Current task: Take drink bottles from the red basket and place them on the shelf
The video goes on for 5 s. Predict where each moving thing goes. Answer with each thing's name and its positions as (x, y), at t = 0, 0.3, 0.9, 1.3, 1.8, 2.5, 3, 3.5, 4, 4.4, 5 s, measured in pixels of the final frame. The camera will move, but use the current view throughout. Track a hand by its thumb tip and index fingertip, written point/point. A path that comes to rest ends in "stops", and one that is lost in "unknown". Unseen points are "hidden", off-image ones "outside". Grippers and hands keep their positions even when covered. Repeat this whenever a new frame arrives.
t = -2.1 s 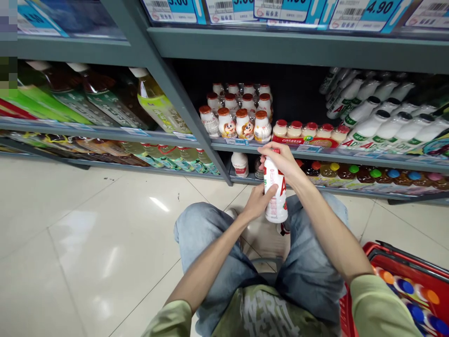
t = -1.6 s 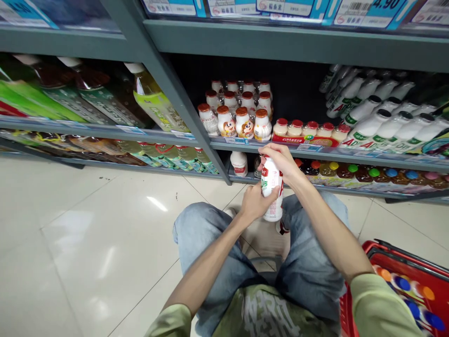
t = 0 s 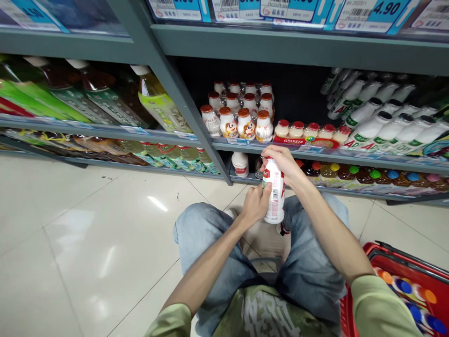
white AD milk bottle with red cap: (274, 189) (273, 190) (271, 186) (269, 181) (266, 186) (266, 196) (266, 197) (272, 192) stops
left hand: (270, 183)/(272, 197) (271, 183)/(270, 198) (258, 172)/(277, 187) (258, 172)/(275, 177) (260, 177)/(272, 183) (269, 189)/(281, 198) (269, 187)/(286, 198) (273, 180)/(280, 182) (275, 190)/(283, 186) (275, 190)/(284, 188) (278, 188)/(276, 180)
right hand: (259, 153)/(264, 157) (258, 154)/(264, 157) (266, 148)/(262, 148) (262, 151)/(263, 141) (254, 155)/(258, 150) (251, 157)/(254, 152) (250, 158)/(253, 155) (254, 153)/(260, 152) stops

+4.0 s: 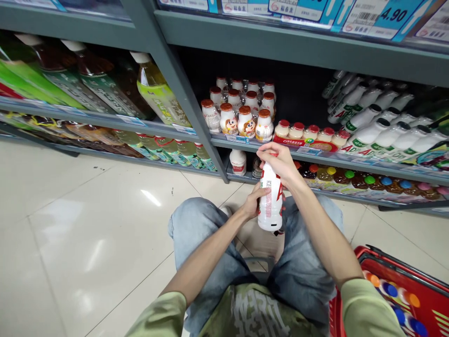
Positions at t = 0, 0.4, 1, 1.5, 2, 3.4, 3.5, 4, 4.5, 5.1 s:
white AD milk bottle with red cap: (271, 194) (271, 193) (269, 191) (268, 193) (261, 189) hidden hidden outside outside outside
left hand: (272, 190)/(280, 186) (272, 190)/(281, 188) (275, 188)/(273, 180) (266, 185)/(282, 180) (265, 177)/(266, 167) (274, 189)/(280, 186) unknown
right hand: (254, 152)/(259, 151) (254, 153)/(259, 152) (253, 152)/(259, 149) (270, 148)/(270, 138) (254, 147)/(254, 148) unknown

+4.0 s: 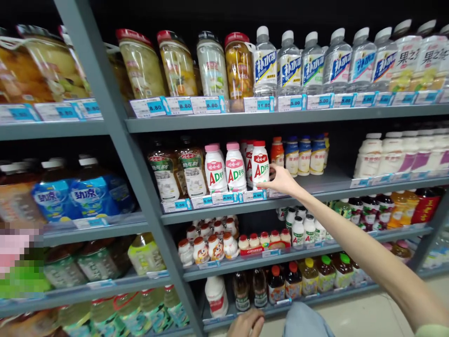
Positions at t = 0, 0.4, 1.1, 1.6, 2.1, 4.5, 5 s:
white AD milk bottle with red cap: (260, 166) (258, 166) (257, 165) (256, 164) (255, 165) (245, 171) (245, 171)
right hand: (259, 187)/(264, 172) (256, 184)/(259, 171) (253, 180)/(257, 167) stops

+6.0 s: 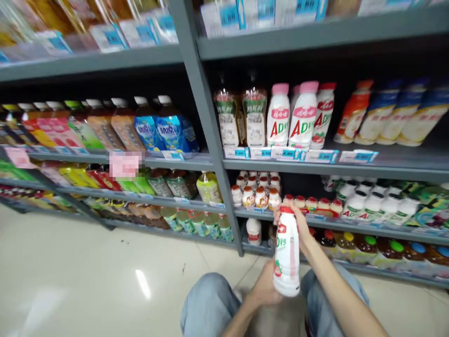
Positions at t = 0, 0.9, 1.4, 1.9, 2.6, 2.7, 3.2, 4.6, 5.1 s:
white AD milk bottle with red cap: (287, 253) (286, 235) (289, 237) (288, 239) (286, 238) (287, 238) (290, 240) (285, 249) (285, 248)
left hand: (299, 285)/(302, 264) (287, 267)/(278, 233) (289, 272)/(281, 235) (296, 273)/(284, 236) (301, 275)/(288, 239) (302, 275)/(290, 241) (306, 286)/(292, 241) (278, 247)/(298, 258) (285, 247)/(290, 254)

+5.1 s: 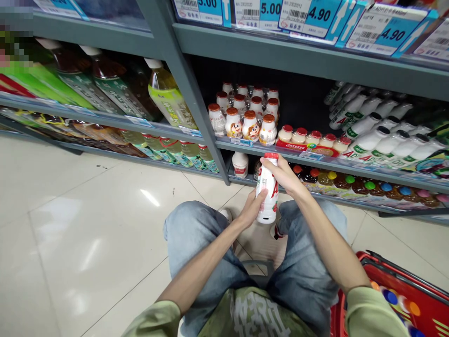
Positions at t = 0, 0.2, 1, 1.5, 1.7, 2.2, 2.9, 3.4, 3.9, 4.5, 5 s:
left hand: (269, 188)/(272, 193) (270, 190)/(272, 193) (255, 182)/(276, 197) (254, 182)/(274, 195) (254, 182)/(275, 196) (259, 183)/(269, 186) (260, 191)/(273, 190) (258, 191)/(272, 192) (259, 190)/(272, 192) (256, 185)/(273, 188) (257, 185)/(273, 189)
right hand: (260, 160)/(265, 160) (259, 160)/(264, 161) (261, 158)/(259, 161) (257, 185)/(256, 163) (257, 191)/(257, 162) (257, 182)/(260, 157) (263, 169)/(262, 156) (267, 195)/(263, 153) (268, 201)/(259, 154) (269, 181)/(258, 160) (268, 176)/(259, 161)

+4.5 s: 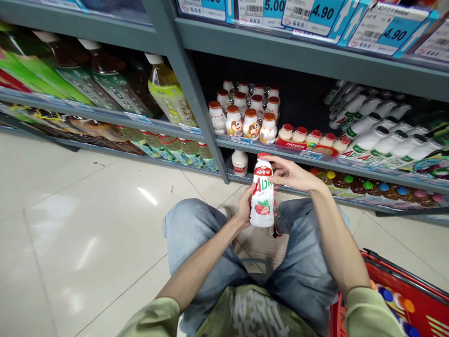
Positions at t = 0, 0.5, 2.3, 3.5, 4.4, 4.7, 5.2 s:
left hand: (256, 183)/(272, 186) (257, 183)/(272, 187) (261, 185)/(267, 183) (257, 193)/(276, 192) (251, 191)/(271, 193) stops
right hand: (269, 179)/(258, 159) (268, 174)/(259, 159) (273, 188)/(264, 161) (265, 165)/(264, 163) (269, 195)/(259, 156) stops

